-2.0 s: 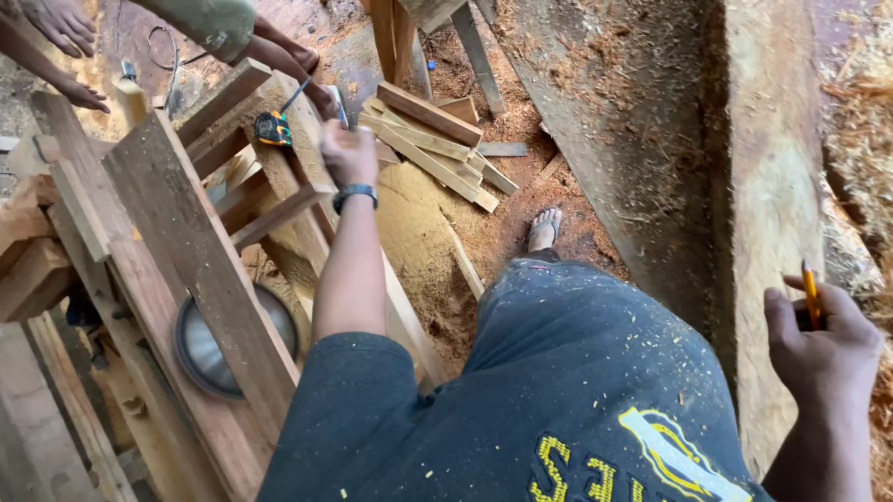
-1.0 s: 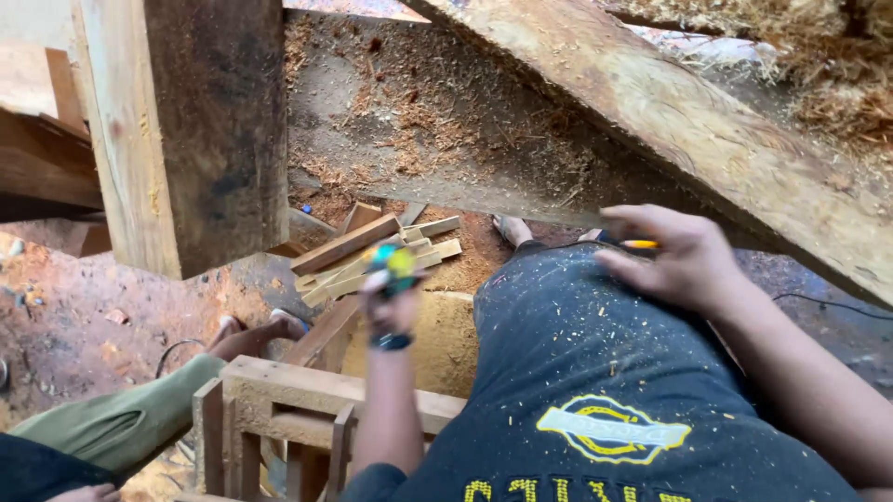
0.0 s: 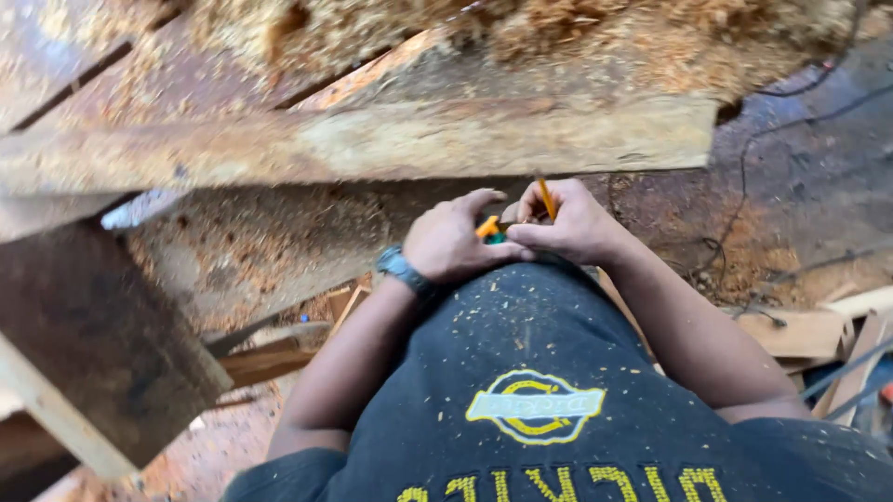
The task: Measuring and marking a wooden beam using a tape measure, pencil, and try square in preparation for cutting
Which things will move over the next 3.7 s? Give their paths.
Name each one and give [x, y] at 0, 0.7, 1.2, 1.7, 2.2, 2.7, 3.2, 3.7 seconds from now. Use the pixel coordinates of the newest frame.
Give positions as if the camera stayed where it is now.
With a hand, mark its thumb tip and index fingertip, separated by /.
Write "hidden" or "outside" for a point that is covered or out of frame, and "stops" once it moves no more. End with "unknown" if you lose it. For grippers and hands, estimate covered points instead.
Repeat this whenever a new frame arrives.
tape measure with yellow blade: [493, 230] [286, 132] [293, 141] [281, 137] [284, 141] [310, 153] [308, 147] [305, 146]
yellow pencil: [547, 199] [753, 123] [530, 124] [578, 161] [459, 174] [478, 158] [478, 156] [488, 165]
left hand: [526, 248]/[507, 198] [314, 136]/[304, 139] [321, 142]/[306, 147] [314, 145]/[302, 140] [312, 154]/[300, 147] [331, 144]/[324, 147] [326, 142]/[318, 145] [324, 149]/[308, 144]
right hand: [507, 236]/[516, 221] [715, 118]/[746, 112] [480, 151]/[478, 118] [537, 127]/[537, 131] [416, 160]/[419, 154] [440, 151]/[442, 151] [433, 150]/[437, 150] [442, 147]/[439, 144]

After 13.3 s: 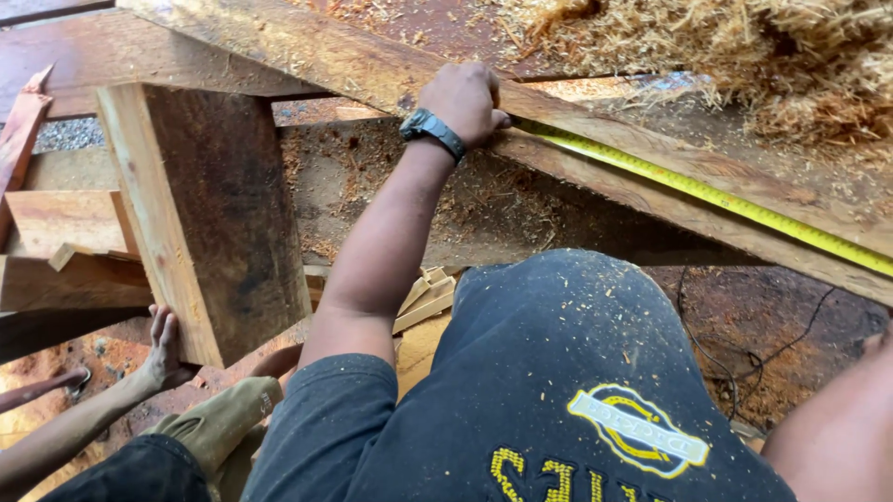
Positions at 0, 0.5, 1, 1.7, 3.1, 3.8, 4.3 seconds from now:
tape measure with yellow blade: [516, 121] [518, 122] [519, 125] [511, 126] [490, 121] [486, 120] [499, 120]
yellow pencil: hidden hidden hidden [690, 205] [689, 260] [666, 250] [669, 253]
left hand: [513, 119]/[495, 108] [513, 117]/[496, 108] [513, 121]/[492, 113] [509, 124]/[493, 102] [494, 131]/[488, 121] stops

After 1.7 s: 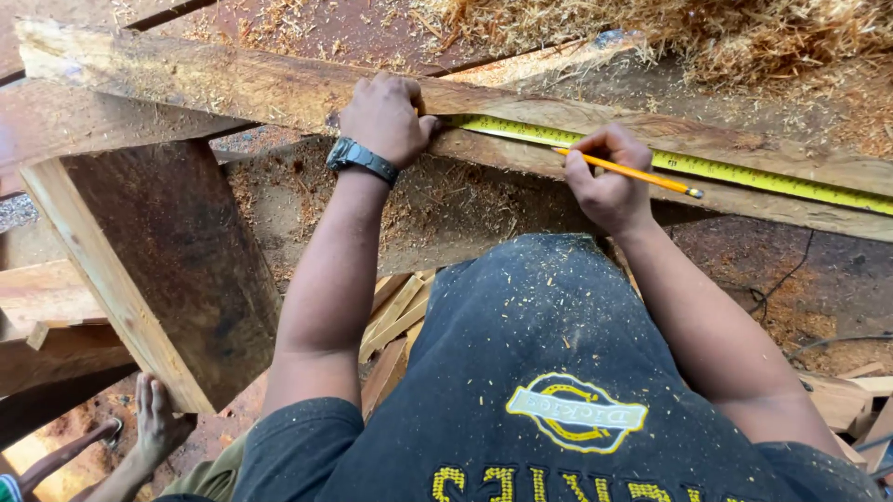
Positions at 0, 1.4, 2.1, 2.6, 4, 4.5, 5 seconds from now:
tape measure with yellow blade: [441, 121] [417, 121] [414, 120] [427, 118] [513, 128] stops
yellow pencil: [628, 172] [639, 227] [612, 222] [615, 224] [622, 185] stops
left hand: [437, 120]/[417, 100] [425, 129]/[415, 121] [423, 129]/[414, 118] [428, 128]/[417, 118] [497, 115]/[491, 121] [491, 120]/[488, 131] [493, 134]/[485, 133]
right hand: [575, 152]/[575, 158] [592, 190]/[597, 188] [573, 193]/[573, 187] [580, 194]/[574, 182] [575, 155]/[578, 150] stops

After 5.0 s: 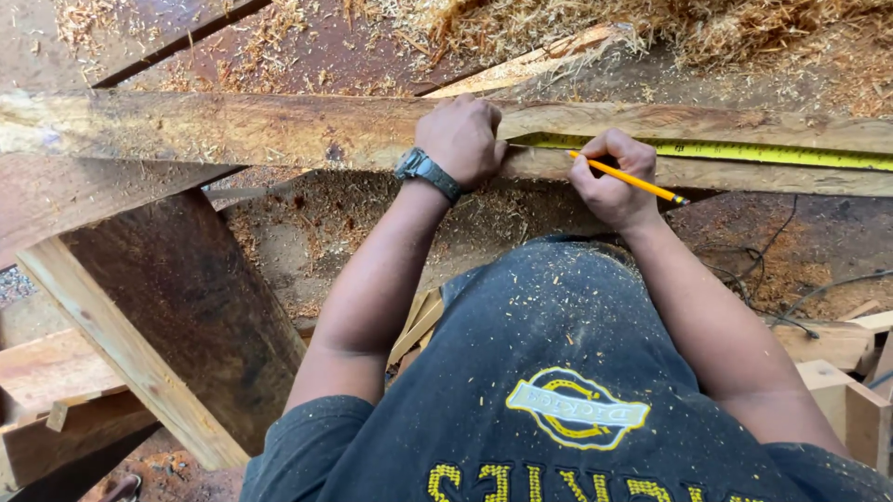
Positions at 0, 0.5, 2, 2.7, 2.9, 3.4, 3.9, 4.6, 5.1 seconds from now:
yellow pencil: [627, 177] [624, 176] [627, 178] [626, 178] [636, 176] [694, 134] [692, 134] [685, 134] [673, 135]
right hand: [580, 157]/[582, 154] [579, 156]/[586, 162] [578, 155]/[586, 164] [577, 155]/[584, 163] [587, 154]/[589, 159] [645, 130]/[639, 126] [643, 129]/[637, 125] [620, 126]/[624, 125] [611, 130]/[613, 124]

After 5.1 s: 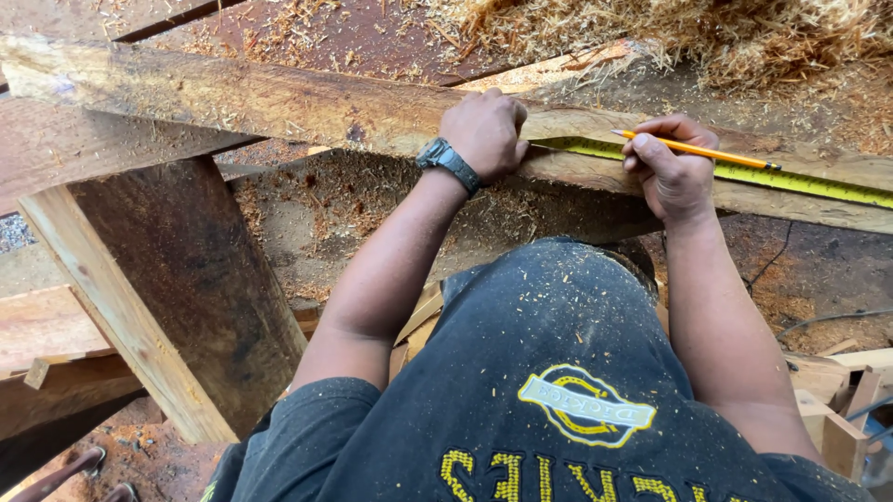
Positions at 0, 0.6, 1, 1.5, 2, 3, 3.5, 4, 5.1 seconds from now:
tape measure with yellow blade: [534, 141] [535, 142] [535, 141] [534, 142] [536, 141] [536, 142] [537, 142] [546, 238] [511, 317]
yellow pencil: [695, 149] [672, 171] [647, 184] [647, 187] [642, 189] [648, 184] [711, 172] [720, 166] [702, 151]
long wooden beam: [488, 132] [488, 132] [488, 132] [488, 132] [488, 132] [488, 132] [488, 132] [488, 132] [649, 146]
left hand: [522, 140]/[513, 139] [524, 140]/[514, 139] [525, 137]/[509, 142] [525, 137]/[510, 143] [524, 137]/[509, 144] [526, 140]/[512, 142] [530, 138]/[510, 142] [547, 245]/[525, 254] [530, 283]/[532, 296]
right hand: [634, 139]/[637, 133] [609, 151]/[620, 158] [604, 158]/[611, 169] [602, 160]/[612, 171] [599, 161]/[609, 171] [601, 159]/[613, 170] [673, 146]/[646, 179] [657, 198]/[715, 134] [704, 206]/[725, 120]

